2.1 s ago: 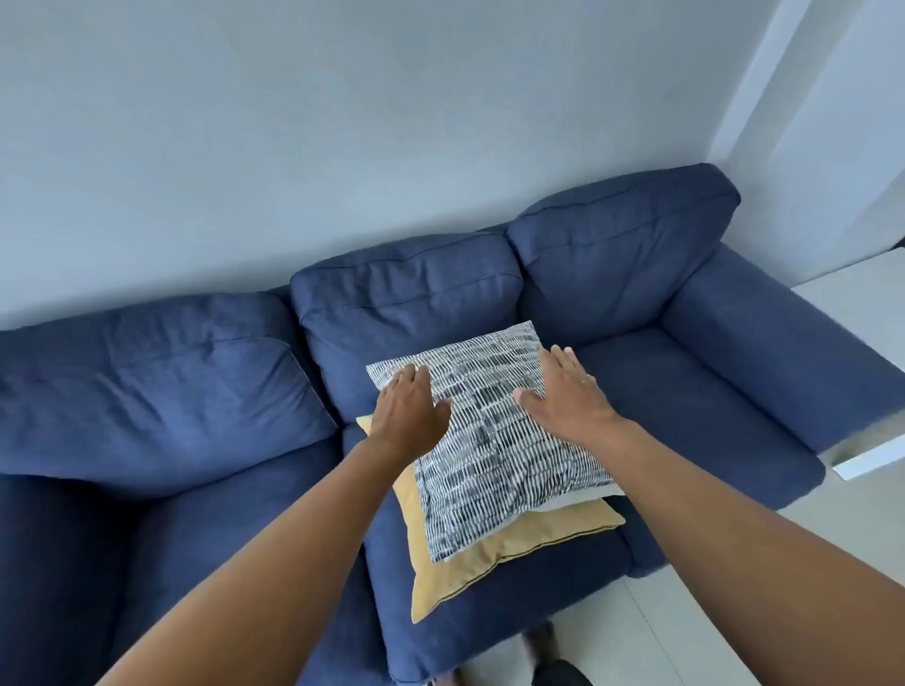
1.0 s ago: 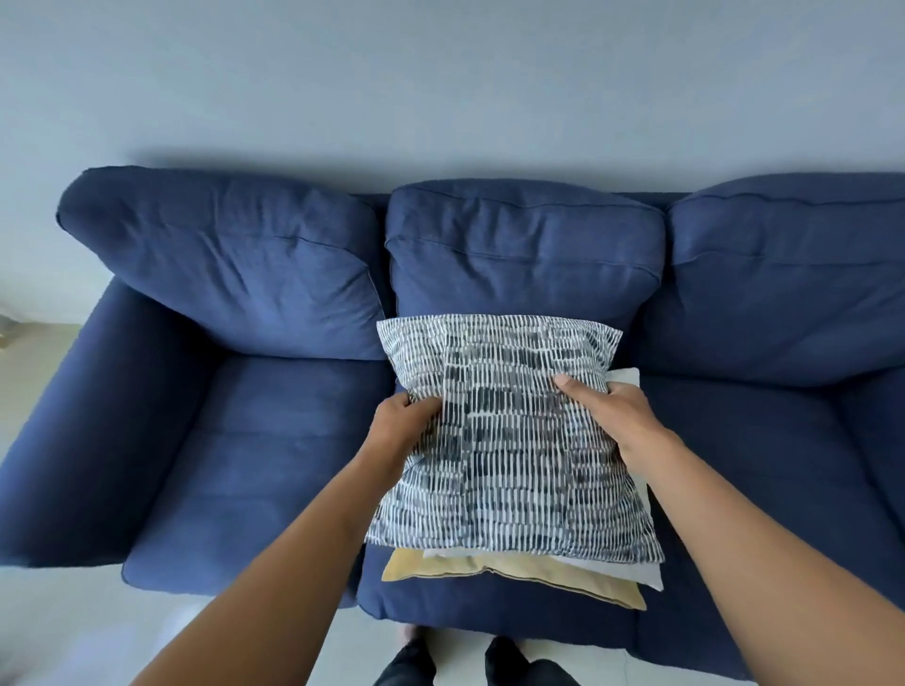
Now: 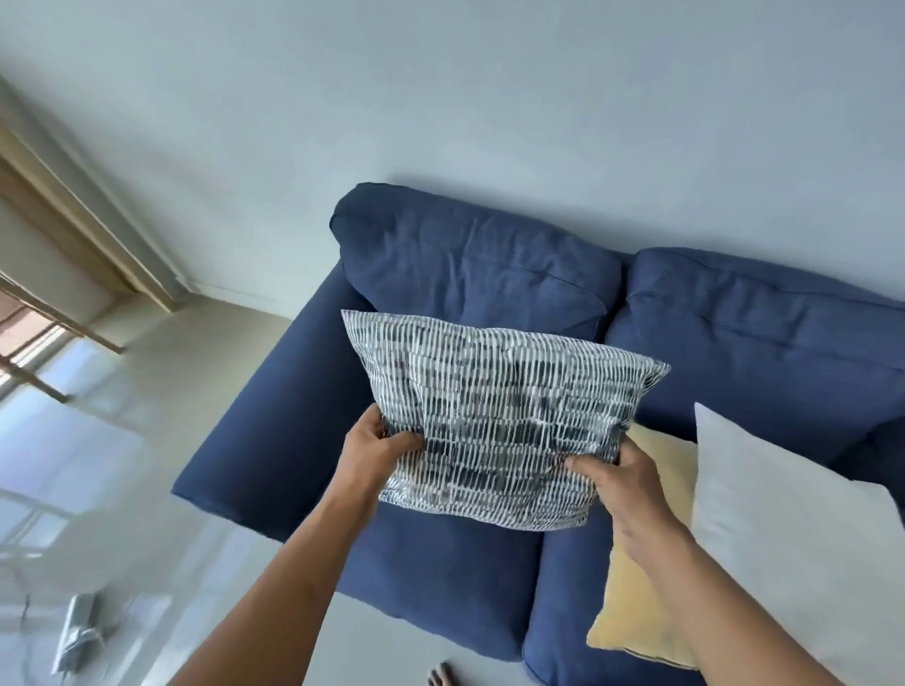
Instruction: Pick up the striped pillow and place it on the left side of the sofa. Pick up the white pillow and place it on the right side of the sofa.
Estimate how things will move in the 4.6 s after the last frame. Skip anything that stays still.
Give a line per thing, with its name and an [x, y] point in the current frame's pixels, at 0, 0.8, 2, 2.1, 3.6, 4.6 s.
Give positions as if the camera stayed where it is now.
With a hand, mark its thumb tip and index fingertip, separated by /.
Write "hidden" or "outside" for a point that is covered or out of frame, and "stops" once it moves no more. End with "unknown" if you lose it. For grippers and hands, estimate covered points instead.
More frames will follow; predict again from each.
black and white striped pillow: [498, 420] [451, 387] [445, 372] stops
left hand: [418, 445]/[414, 414] [384, 380]/[384, 360] [421, 368]/[415, 355] [430, 370]/[426, 355] [824, 604]/[809, 530] [816, 535]/[770, 481]
right hand: [566, 461]/[574, 438] [495, 398]/[504, 389] [484, 372]/[506, 373] [491, 375]/[514, 373] outside outside

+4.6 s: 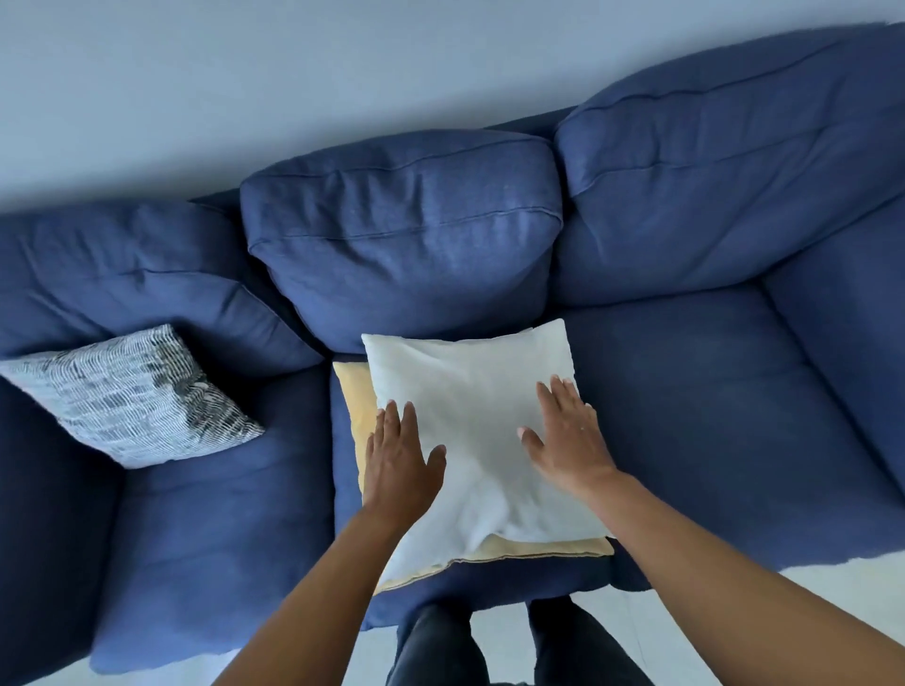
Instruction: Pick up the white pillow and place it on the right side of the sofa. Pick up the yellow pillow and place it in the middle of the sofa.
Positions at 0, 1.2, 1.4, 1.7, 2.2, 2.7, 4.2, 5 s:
white pillow: [478, 438] [556, 421] [618, 396] [710, 375] [754, 306] [697, 269] [689, 269] [689, 269]
left hand: [440, 442]/[403, 403] [495, 437]/[483, 413] [559, 410]/[549, 395] [704, 395]/[669, 376] [759, 333]/[720, 313] [682, 290]/[658, 275] [677, 426]/[624, 407] [443, 567]/[395, 532]
right hand: [525, 424]/[543, 385] [622, 390]/[635, 384] [714, 397]/[724, 371] [846, 376]/[849, 357] [897, 319]/[902, 287] [782, 274]/[789, 260] [783, 378]/[786, 333] [553, 535]/[563, 471]

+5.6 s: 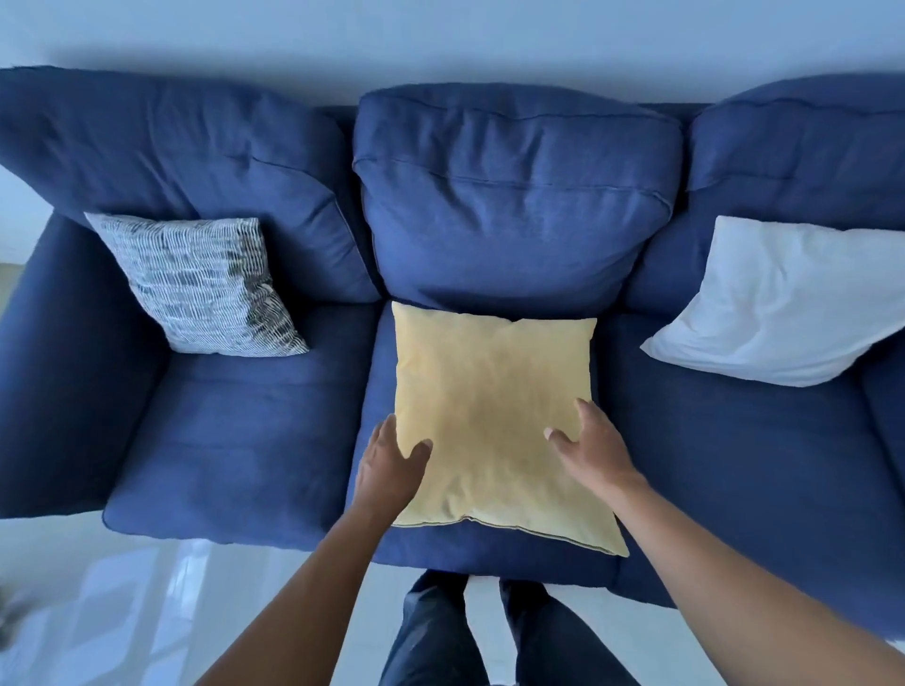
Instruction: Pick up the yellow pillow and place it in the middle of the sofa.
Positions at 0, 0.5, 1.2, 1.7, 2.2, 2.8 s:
yellow pillow: [495, 421] [490, 417] [502, 298] stops
left hand: [426, 437]/[397, 418] [424, 391]/[404, 395] [422, 342]/[416, 307] [435, 344]/[428, 325] [426, 332]/[418, 315] [427, 343]/[408, 319]
right hand: [549, 427]/[580, 402] [541, 367]/[578, 383] [551, 341]/[574, 328] [532, 333]/[555, 324] [525, 335]/[553, 335] [543, 333]/[574, 338]

